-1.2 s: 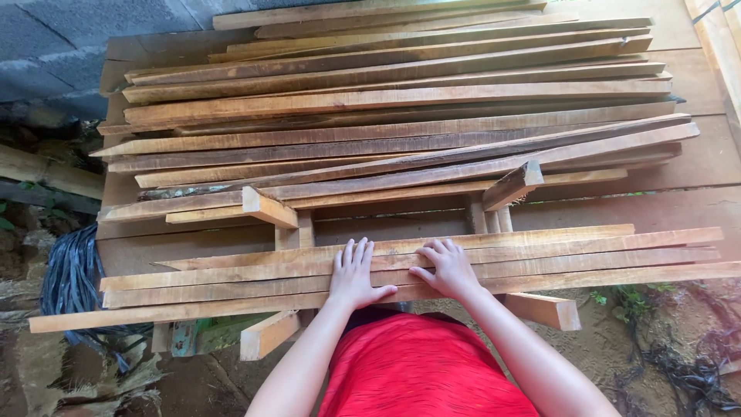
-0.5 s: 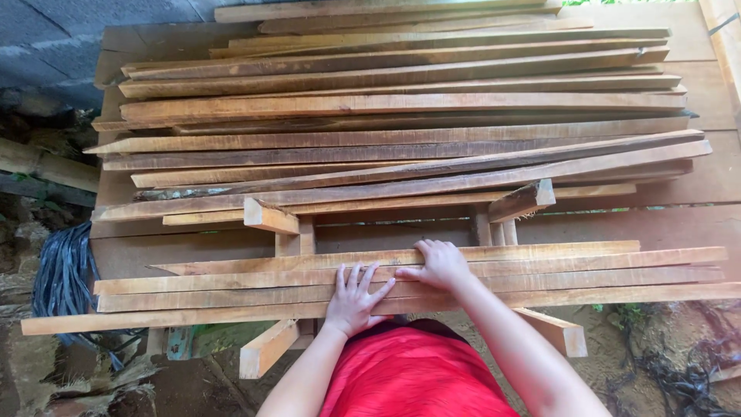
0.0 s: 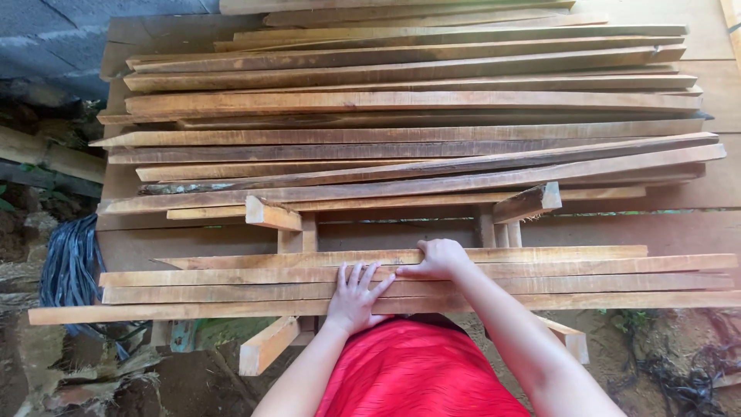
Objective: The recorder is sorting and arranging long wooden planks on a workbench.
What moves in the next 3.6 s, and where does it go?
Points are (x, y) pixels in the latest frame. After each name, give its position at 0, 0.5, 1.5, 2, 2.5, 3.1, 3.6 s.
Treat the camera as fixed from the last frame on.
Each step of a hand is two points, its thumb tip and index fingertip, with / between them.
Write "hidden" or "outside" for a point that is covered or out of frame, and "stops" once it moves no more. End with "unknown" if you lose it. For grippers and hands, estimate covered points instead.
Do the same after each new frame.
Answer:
left hand: (389, 315)/(394, 275) (394, 294)/(378, 258) (394, 297)/(380, 261) (405, 317)/(381, 260) (396, 315)/(379, 260) (395, 295)/(381, 266) (391, 286)/(380, 261)
right hand: (398, 276)/(424, 254) (405, 281)/(417, 258) (409, 274)/(412, 262) (406, 281)/(413, 262) (409, 279)/(418, 258) (416, 281)/(423, 256) (425, 280)/(431, 261)

